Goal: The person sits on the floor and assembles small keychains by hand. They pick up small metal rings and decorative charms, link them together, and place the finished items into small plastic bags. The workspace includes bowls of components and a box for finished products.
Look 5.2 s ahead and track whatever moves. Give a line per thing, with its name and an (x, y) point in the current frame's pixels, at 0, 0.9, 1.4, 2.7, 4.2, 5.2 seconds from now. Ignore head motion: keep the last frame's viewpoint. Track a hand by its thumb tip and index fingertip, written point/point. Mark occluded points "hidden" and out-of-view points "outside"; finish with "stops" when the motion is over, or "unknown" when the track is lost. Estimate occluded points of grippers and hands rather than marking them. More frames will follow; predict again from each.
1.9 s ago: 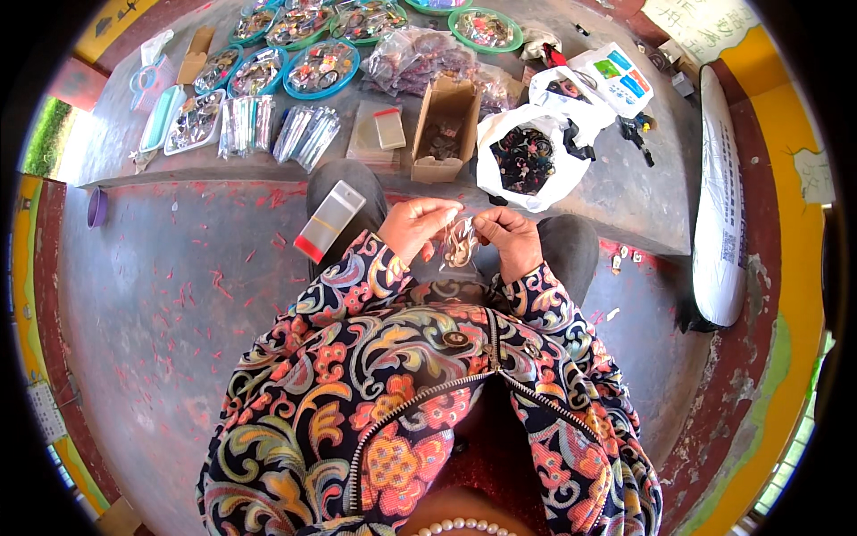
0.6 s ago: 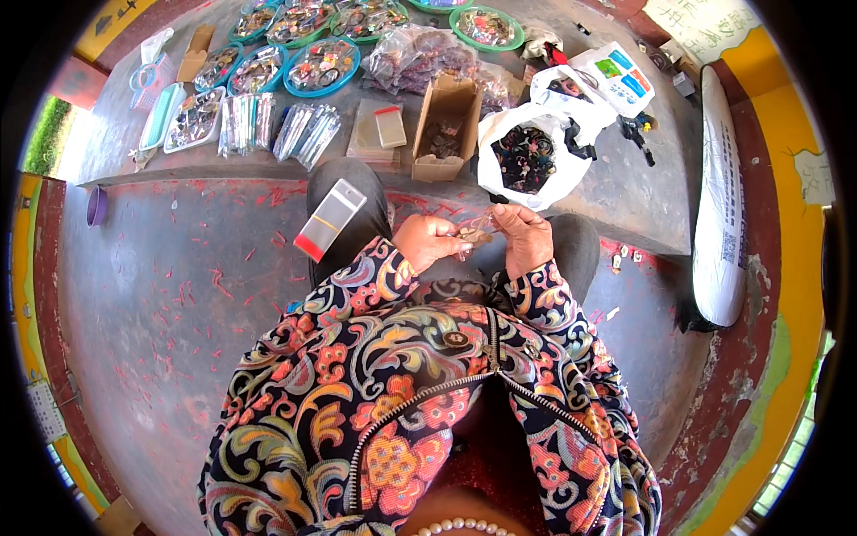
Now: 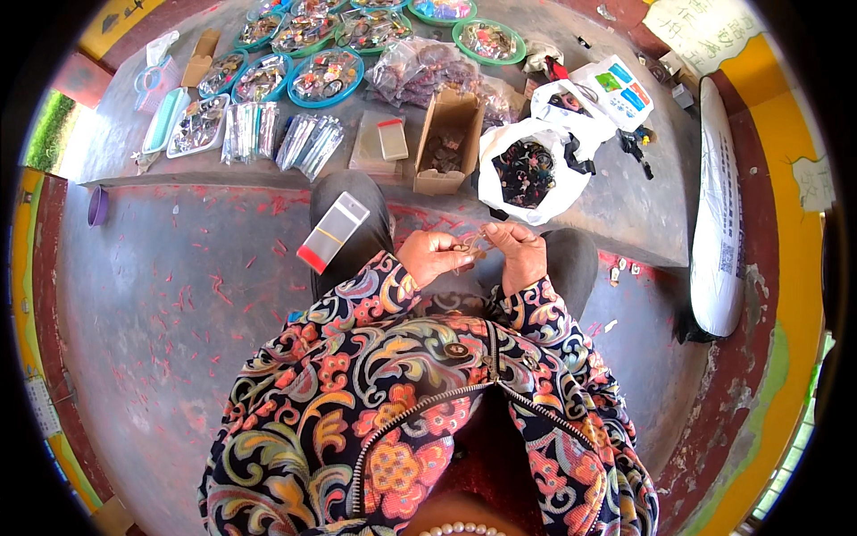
small clear bag with beaded trinket: (471, 245) (473, 146) hidden hidden hidden hidden
single clear bag with red strip: hidden hidden hidden hidden (429, 175) (440, 208)
left hand: (465, 258)/(469, 256) (445, 247)/(447, 247) (433, 268)/(439, 257) (355, 250)/(333, 220) (344, 255)/(328, 218) (441, 220)/(445, 222)
right hand: (491, 229)/(488, 230) (501, 147)/(497, 155) (449, 199)/(448, 208) (373, 214)/(380, 225) (452, 176)/(453, 180) (470, 226)/(464, 220)

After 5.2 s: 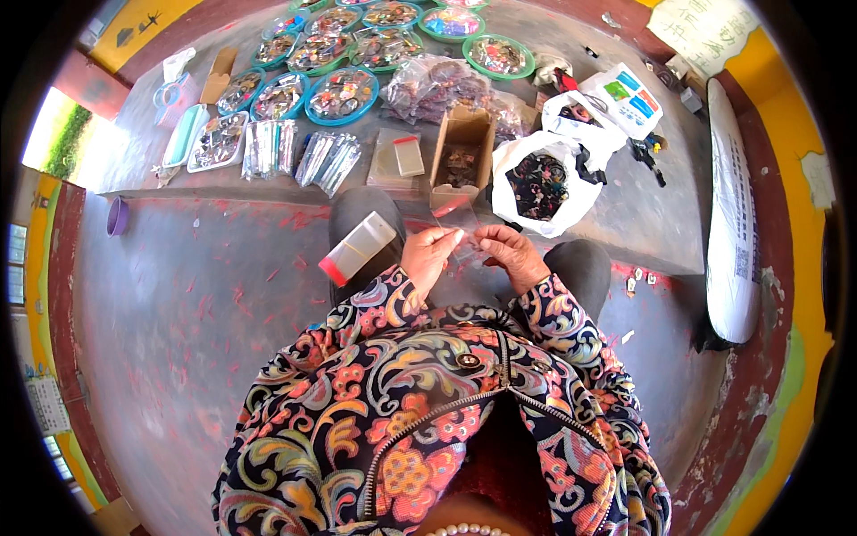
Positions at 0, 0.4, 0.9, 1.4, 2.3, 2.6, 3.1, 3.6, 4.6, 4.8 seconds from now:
single clear bag with red strip: (457, 224) (470, 258) (472, 259) (473, 257) (477, 261) (468, 259) (462, 253) (460, 252) (471, 260) (471, 261)
left hand: (457, 235)/(462, 237) (469, 256)/(469, 259) (465, 255)/(468, 255) (463, 254)/(470, 252) (468, 255)/(475, 254) (464, 250)/(467, 251) (465, 254)/(463, 255) (464, 251)/(464, 253) (464, 255)/(462, 258) (466, 259)/(462, 260)
right hand: (485, 241)/(480, 235) (484, 259)/(478, 256) (484, 261)/(482, 261) (481, 260)/(482, 261) (482, 262)/(482, 262) (480, 260)/(478, 260) (476, 270)/(471, 264) (470, 277)/(469, 275) (483, 258)/(482, 243) (480, 263)/(480, 248)

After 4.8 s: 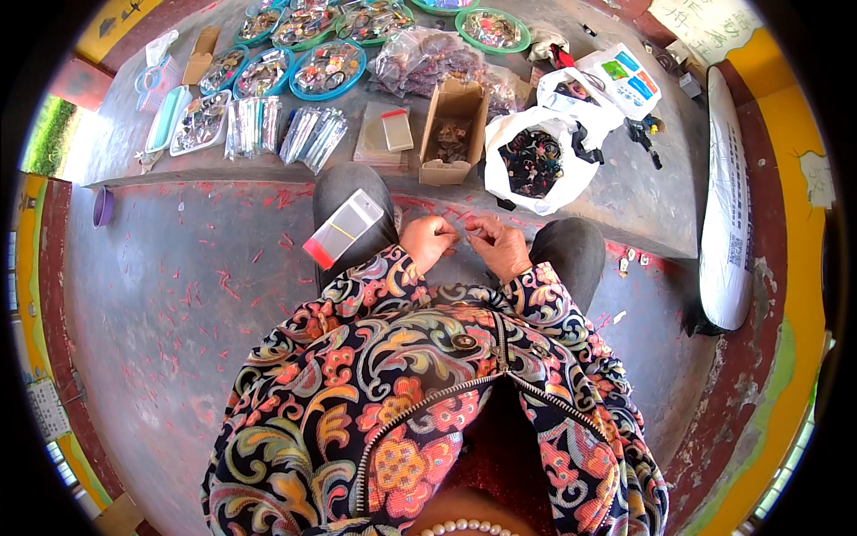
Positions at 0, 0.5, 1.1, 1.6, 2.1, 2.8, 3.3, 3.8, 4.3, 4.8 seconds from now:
single clear bag with red strip: (462, 239) (460, 245) (460, 244) (458, 245) (458, 241) (458, 241) (458, 239) (463, 229) (447, 230) (454, 233)
left hand: (457, 237)/(453, 237) (459, 243)/(456, 241) (456, 250)/(457, 249) (461, 254)/(460, 245) (455, 249)/(458, 237) (454, 243)/(457, 239) (459, 247)/(463, 242) (461, 232)/(461, 221) (449, 223)/(452, 223) (451, 230)/(453, 227)
right hand: (472, 241)/(472, 225) (472, 243)/(473, 241) (471, 245)/(469, 236) (470, 252)/(465, 248) (472, 248)/(464, 242) (476, 246)/(464, 239) (479, 245)/(469, 237) (485, 233)/(475, 216) (465, 256)/(443, 221) (544, 162)/(537, 159)

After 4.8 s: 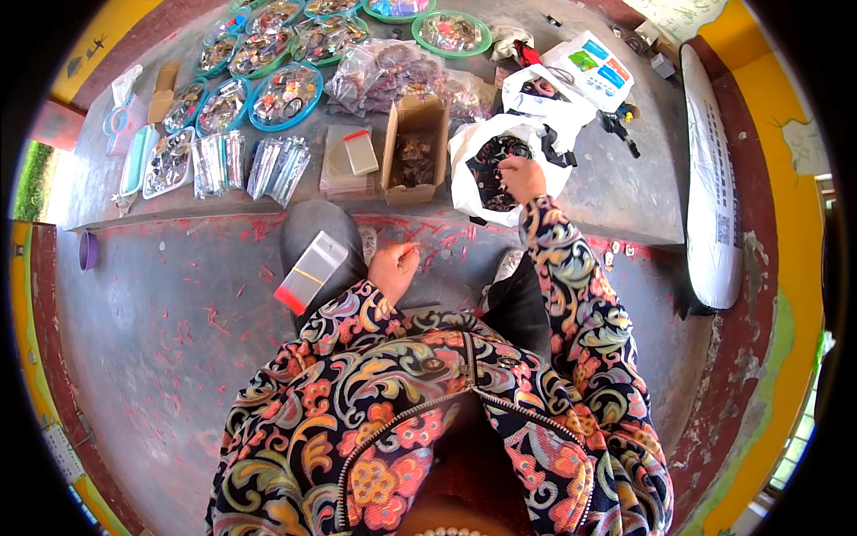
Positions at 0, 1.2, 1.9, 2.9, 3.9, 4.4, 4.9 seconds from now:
single clear bag with red strip: (418, 256) (428, 264) (437, 267) (429, 280) stops
black cord loop with bead charms: hidden hidden (482, 220) (439, 244) (438, 251) stops
left hand: (414, 253)/(416, 249) (430, 258)/(431, 254) (429, 267)/(439, 261) (399, 251)/(419, 254) (385, 247)/(401, 251) (395, 255)/(413, 259) (392, 259)/(408, 264)
right hand: (506, 170)/(500, 167) (508, 187)/(513, 188) (511, 208)/(509, 206) (457, 241)/(447, 241) (446, 254)/(430, 241) (467, 245)/(448, 245) (453, 249)/(455, 243)

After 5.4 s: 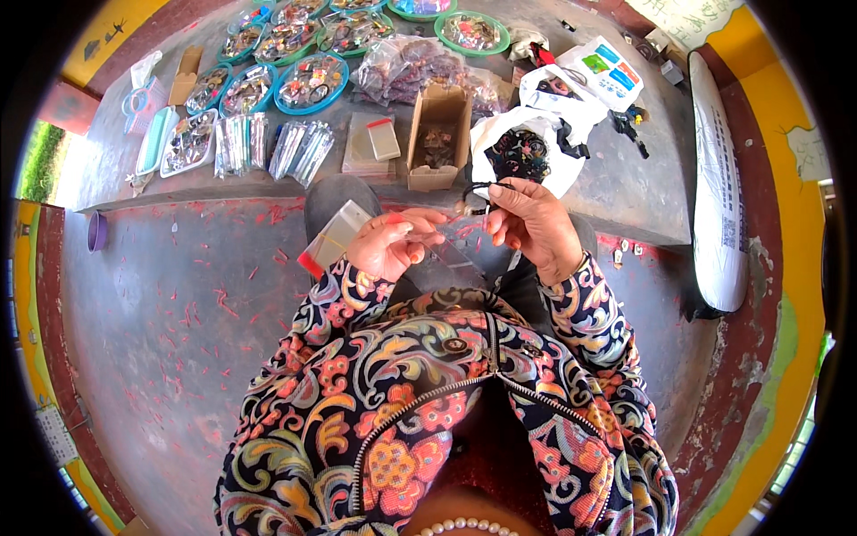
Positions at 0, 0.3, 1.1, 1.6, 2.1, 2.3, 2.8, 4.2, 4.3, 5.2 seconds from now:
single clear bag with red strip: (447, 251) (460, 262) (441, 262) (433, 263) (433, 264) (435, 265) (452, 261) (450, 249) stops
black cord loop with bead charms: (477, 197) (472, 210) (460, 221) (463, 250) (465, 237) (466, 237) (475, 232) (460, 240) (460, 239) (453, 244)
left hand: (405, 224)/(430, 227) (449, 247)/(469, 248) (422, 229)/(446, 241) (430, 235)/(454, 246) (423, 233)/(446, 244) (422, 231)/(445, 246) (429, 230)/(450, 237) (450, 240)/(453, 239) (450, 239)/(455, 238) (448, 240)/(460, 245)
right hand: (496, 189)/(489, 202) (476, 208)/(479, 219) (482, 197)/(484, 205) (474, 241)/(462, 232) (485, 234)/(482, 229) (485, 237)/(483, 230) (483, 223)/(480, 224) (470, 237)/(475, 236) (472, 234)/(477, 235) (469, 242)/(463, 239)

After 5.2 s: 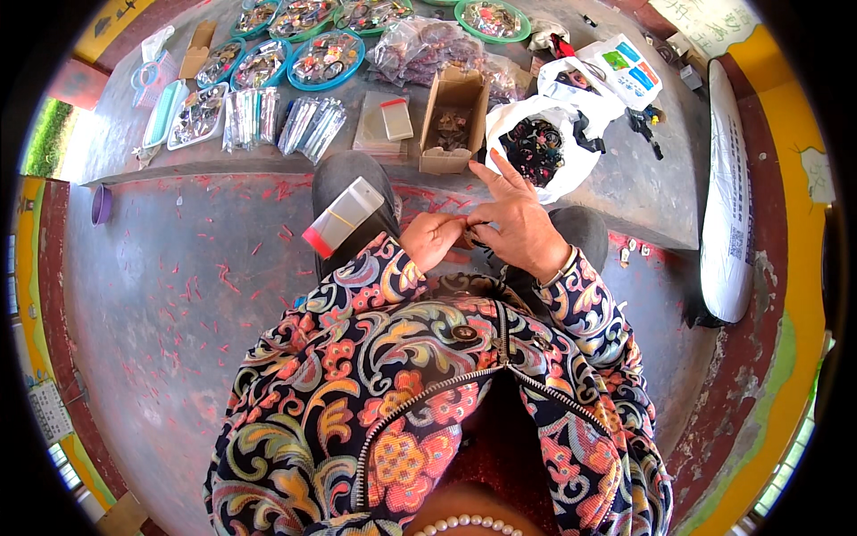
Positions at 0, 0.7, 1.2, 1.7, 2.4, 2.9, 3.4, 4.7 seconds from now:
black cord loop with bead charms: (467, 228) (463, 196) (466, 201) (455, 201) (451, 210) (457, 201) stops
left hand: (462, 223)/(474, 230) (456, 210)/(466, 214) (460, 218)/(471, 221) (456, 210)/(467, 214) (464, 223)/(471, 227) (458, 217)/(467, 218) (461, 221)/(473, 218) (461, 232)/(463, 224)
right hand: (485, 226)/(478, 222) (488, 221)/(480, 215) (488, 215)/(485, 208) (484, 218)/(481, 205) (479, 217)/(477, 207) (484, 216)/(479, 198) (496, 224)/(476, 190) (482, 229)/(469, 212)

